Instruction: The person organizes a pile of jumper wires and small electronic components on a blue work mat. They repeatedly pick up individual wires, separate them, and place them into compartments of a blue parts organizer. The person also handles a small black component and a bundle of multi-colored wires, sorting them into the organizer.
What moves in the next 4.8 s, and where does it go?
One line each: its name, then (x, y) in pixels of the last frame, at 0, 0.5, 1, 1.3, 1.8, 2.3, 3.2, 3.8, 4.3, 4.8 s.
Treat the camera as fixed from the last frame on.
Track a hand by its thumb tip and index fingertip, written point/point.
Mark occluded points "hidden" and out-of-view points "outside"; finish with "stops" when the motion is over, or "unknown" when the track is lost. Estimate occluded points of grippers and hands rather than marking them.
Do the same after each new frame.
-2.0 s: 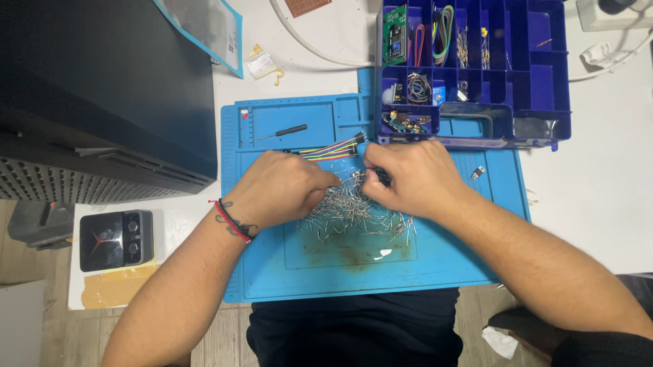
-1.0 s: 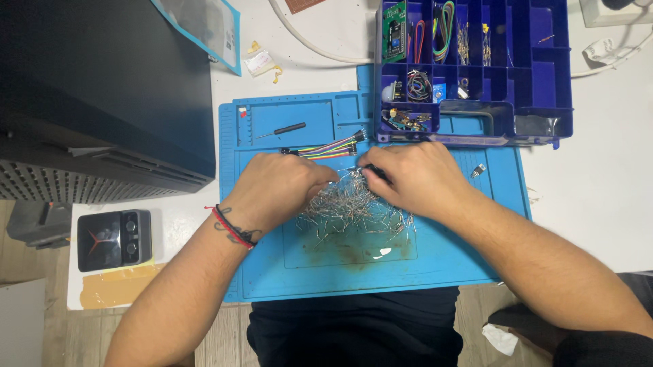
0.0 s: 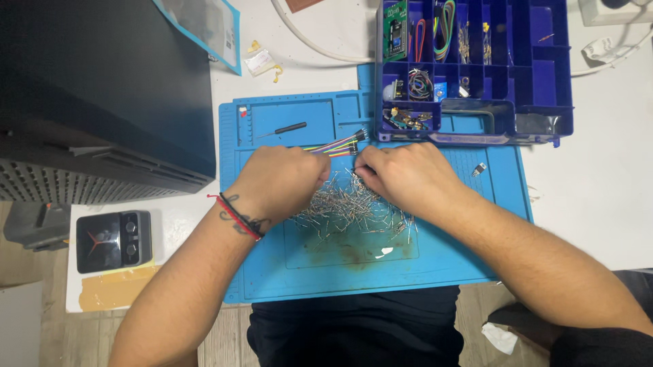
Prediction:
small dark electronic component: (355, 170) (357, 172) (411, 125) (500, 29) hidden hidden hidden hidden hidden hidden
small component with wire leads: hidden hidden hidden (358, 172) (371, 176) (364, 175) hidden hidden hidden hidden
left hand: (315, 179)/(310, 185) (320, 187)/(311, 186) (343, 176)/(332, 182) (345, 170)/(348, 174) (357, 177)/(360, 143) (357, 177)/(367, 149) (335, 188)/(328, 171) (298, 225)/(290, 188) (317, 201)/(315, 189) (354, 199)/(354, 173)
right hand: (366, 173)/(368, 168) (364, 172)/(371, 171) (418, 122)/(421, 130) (497, 71)/(498, 62) (383, 171)/(384, 152) (365, 179)/(367, 178) (474, 79)/(487, 35) (358, 242)/(333, 184) (349, 207)/(348, 189) (357, 186)/(354, 168)

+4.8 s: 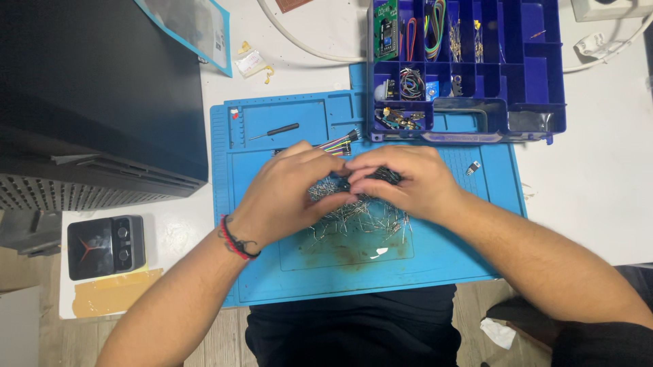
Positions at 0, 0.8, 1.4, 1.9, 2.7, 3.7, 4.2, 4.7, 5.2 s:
small yellow component with wire leads: (349, 186) (357, 173) (353, 169) (355, 172) (355, 169) (356, 171) stops
left hand: (348, 200)/(348, 173) (359, 182)/(365, 177) (349, 174)/(353, 162) (350, 175)/(356, 168) (346, 171)/(354, 166) (350, 172)/(356, 168) (349, 173)/(356, 170) (351, 176)/(357, 172) (349, 179)/(353, 169)
right hand: (351, 187)/(347, 169) (360, 170)/(363, 170) (354, 167)/(349, 162) (358, 172)/(355, 160) (360, 168)/(362, 167) (363, 165)/(362, 167) (362, 166)/(363, 172) (358, 182)/(362, 182) (361, 173)/(363, 176)

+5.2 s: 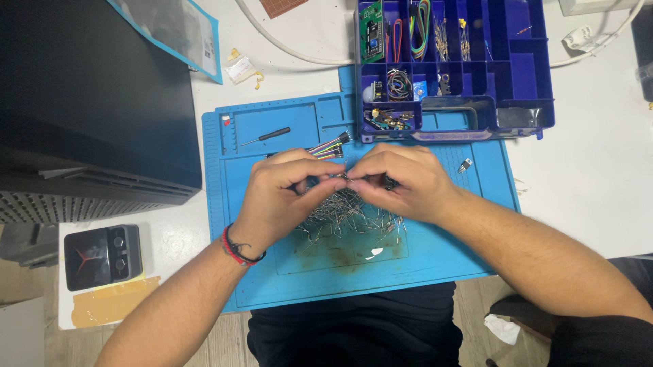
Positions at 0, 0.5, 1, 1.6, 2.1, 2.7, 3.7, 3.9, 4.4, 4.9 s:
right hand: (351, 176)/(353, 179) (343, 182)/(346, 184) (350, 174)/(352, 175) (350, 176)/(352, 178) (361, 168)/(365, 167) (350, 172)/(350, 173) (349, 170)/(349, 168) (348, 168)/(346, 170) stops

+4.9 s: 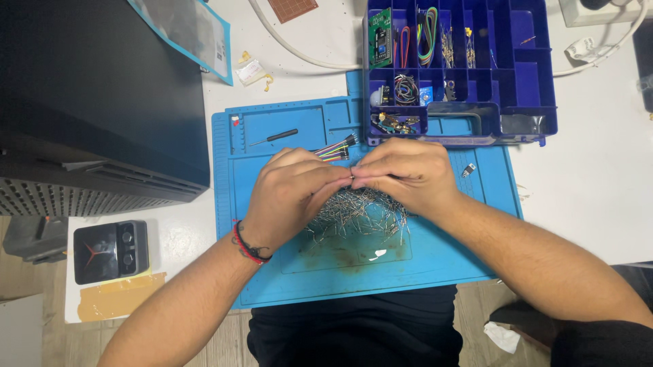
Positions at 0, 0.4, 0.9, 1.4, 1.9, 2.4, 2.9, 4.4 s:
small yellow component with wire leads: (351, 176) (350, 174) (385, 118) hidden hidden hidden hidden hidden
small black component with wire leads: hidden hidden hidden hidden hidden hidden (345, 196) (358, 187)
left hand: (342, 178)/(349, 176) (343, 178)/(349, 173) (330, 164)/(335, 160) (332, 166)/(329, 166) (322, 204)/(314, 184) (315, 237)/(310, 195) (335, 223)/(328, 191) (352, 191)/(361, 187)
right hand: (348, 178)/(350, 175) (352, 172)/(351, 173) (402, 121)/(400, 127) (461, 33)/(460, 24) (383, 154)/(379, 139) (345, 221)/(343, 187) (350, 198)/(351, 193) (358, 183)/(360, 183)

